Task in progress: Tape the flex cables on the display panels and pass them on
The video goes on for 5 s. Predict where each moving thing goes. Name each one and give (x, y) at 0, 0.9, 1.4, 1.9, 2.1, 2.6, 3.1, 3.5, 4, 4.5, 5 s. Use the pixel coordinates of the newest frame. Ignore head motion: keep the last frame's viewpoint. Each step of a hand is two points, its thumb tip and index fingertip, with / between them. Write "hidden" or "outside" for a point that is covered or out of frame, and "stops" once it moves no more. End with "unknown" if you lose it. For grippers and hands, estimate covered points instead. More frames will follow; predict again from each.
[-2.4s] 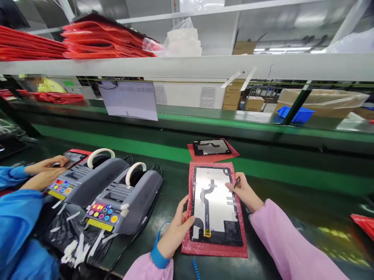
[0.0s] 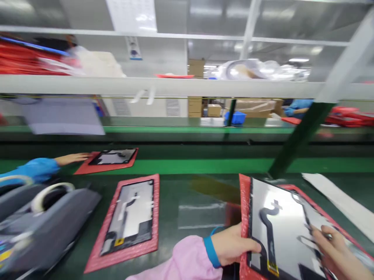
display panel on red bubble wrap: (283, 233) (136, 220) (128, 219) stops
black tweezers: (327, 236) (157, 184) (156, 195) (162, 202) (162, 205) (129, 220) (133, 196) (132, 200) (136, 191) (184, 196) (316, 200)
white tape strip: hidden hidden outside outside outside (105, 241) (124, 216) (122, 216) (123, 217) (121, 214) (121, 214)
white tape strip: hidden hidden hidden outside outside (92, 270) (96, 216) (117, 214) (144, 211) (171, 208) (306, 209)
left hand: (262, 256)/(266, 242) outside/(83, 272) outside outside outside (79, 278)/(94, 259) (93, 241)/(91, 215) (106, 241)/(110, 211) (103, 250)/(111, 215) (161, 234)/(158, 207) (274, 227)/(288, 227)
right hand: (309, 231)/(319, 234) (143, 193)/(160, 182) (144, 195)/(157, 197) (148, 199)/(152, 200) (151, 201)/(150, 202) (105, 238)/(112, 228) (118, 207)/(128, 208) (121, 212)/(126, 213) (131, 198)/(136, 194) (167, 200)/(176, 205) (303, 209)/(312, 211)

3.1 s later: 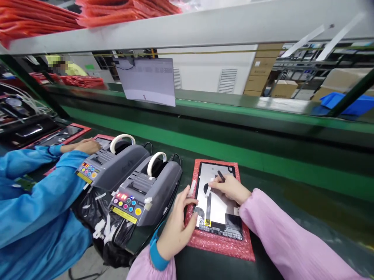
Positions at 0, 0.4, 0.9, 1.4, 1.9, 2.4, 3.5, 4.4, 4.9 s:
display panel on red bubble wrap: outside outside outside outside outside outside outside outside (300, 199)
black tweezers: (221, 177) (214, 179) (216, 169) (340, 220) outside outside outside hidden (340, 186)
white tape strip: (207, 192) (205, 191) (203, 192) (201, 188) stops
white tape strip: (192, 187) (216, 195) (252, 207) (301, 222) outside outside outside outside (273, 186)
left hand: (193, 211)/(189, 186) (199, 213)/(204, 187) (195, 219)/(203, 190) (278, 245)/(269, 207) outside outside outside outside outside/(261, 216)
right hand: (206, 183)/(216, 188) (204, 187)/(210, 190) (210, 175)/(217, 174) (320, 218)/(310, 221) outside outside outside unknown

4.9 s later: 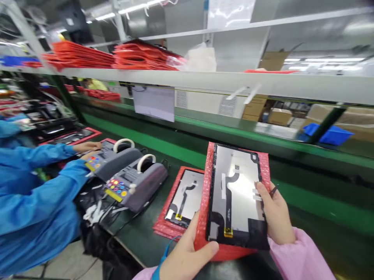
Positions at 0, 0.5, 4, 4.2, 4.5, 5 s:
display panel on red bubble wrap: (238, 196) (188, 204) (188, 200) stops
black tweezers: (273, 191) (218, 200) hidden (241, 221) stops
white tape strip: (224, 187) (178, 194) stops
white tape strip: hidden hidden (110, 210) (153, 245) (214, 264) hidden
white tape strip: hidden hidden (89, 195) (138, 211) (197, 218) outside
left hand: (214, 243)/(211, 208) (160, 218)/(162, 213) (111, 209)/(101, 196) (146, 234)/(143, 208) (210, 257)/(199, 217) outside
right hand: (257, 182)/(253, 180) (205, 191)/(210, 188) unknown

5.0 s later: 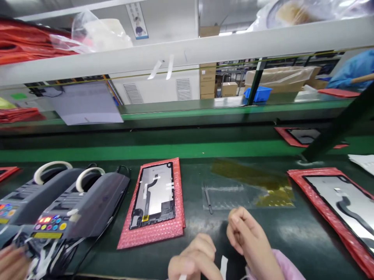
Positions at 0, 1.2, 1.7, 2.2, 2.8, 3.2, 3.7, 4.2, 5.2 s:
display panel on red bubble wrap: (348, 206) (348, 206) (348, 206) (348, 206) (348, 206) (362, 208) (295, 213) (273, 198) (273, 198)
white tape strip: hidden (355, 201) (346, 199) (343, 201) (347, 205) (344, 204) (281, 207) (278, 205) hidden
white tape strip: (224, 267) hidden outside outside (359, 200) (334, 179) (331, 190) (328, 205) (346, 206)
left hand: outside/(190, 250) (333, 212)/(364, 191) (333, 221)/outside (337, 225)/outside (333, 203)/(301, 180) (326, 201)/(316, 179) (276, 193)/(259, 178) (340, 221)/(318, 213) (340, 218)/(350, 214)
right hand: (228, 222)/(228, 236) (358, 199)/(353, 197) (348, 196)/(349, 197) (333, 190)/(335, 181) outside outside (315, 190)/(317, 190) (337, 195)/(334, 201) (337, 200)/(341, 203)

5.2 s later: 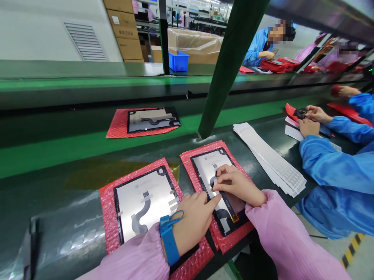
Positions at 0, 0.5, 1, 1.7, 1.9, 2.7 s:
display panel on red bubble wrap: (223, 189) (223, 189) (223, 189) (196, 219) (159, 257) hidden
white tape strip: (215, 193) (210, 192) (213, 194) (177, 225) (137, 268) hidden
left hand: (208, 210)/(218, 199) (212, 208)/(220, 197) (196, 191)/(198, 200) (160, 208)/(159, 218) (122, 243)/(109, 268) unknown
right hand: (211, 188)/(214, 189) (203, 182)/(211, 178) (238, 164)/(243, 170) (221, 176)/(224, 182) (185, 196)/(191, 201) outside/(45, 271)

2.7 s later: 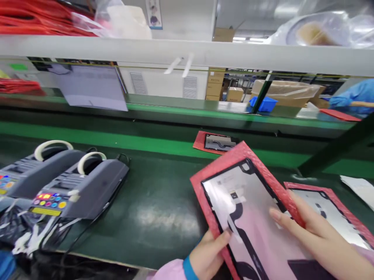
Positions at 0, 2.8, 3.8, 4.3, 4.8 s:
display panel on red bubble wrap: (260, 229) (144, 187) stops
display panel on red bubble wrap: (219, 143) (196, 186) (225, 196) (223, 193) (223, 193)
black tweezers: hidden hidden (284, 213) (278, 220) (279, 215)
white tape strip: (237, 236) (132, 187) stops
left hand: (230, 239)/(235, 216) (188, 177)/(187, 175) (214, 200)/(211, 197) (205, 215)/(206, 193) (206, 232)/(224, 221)
right hand: (272, 210)/(266, 193) (212, 166)/(211, 175) (276, 203)/(269, 205) (260, 207)/(262, 213) (259, 202)/(261, 212)

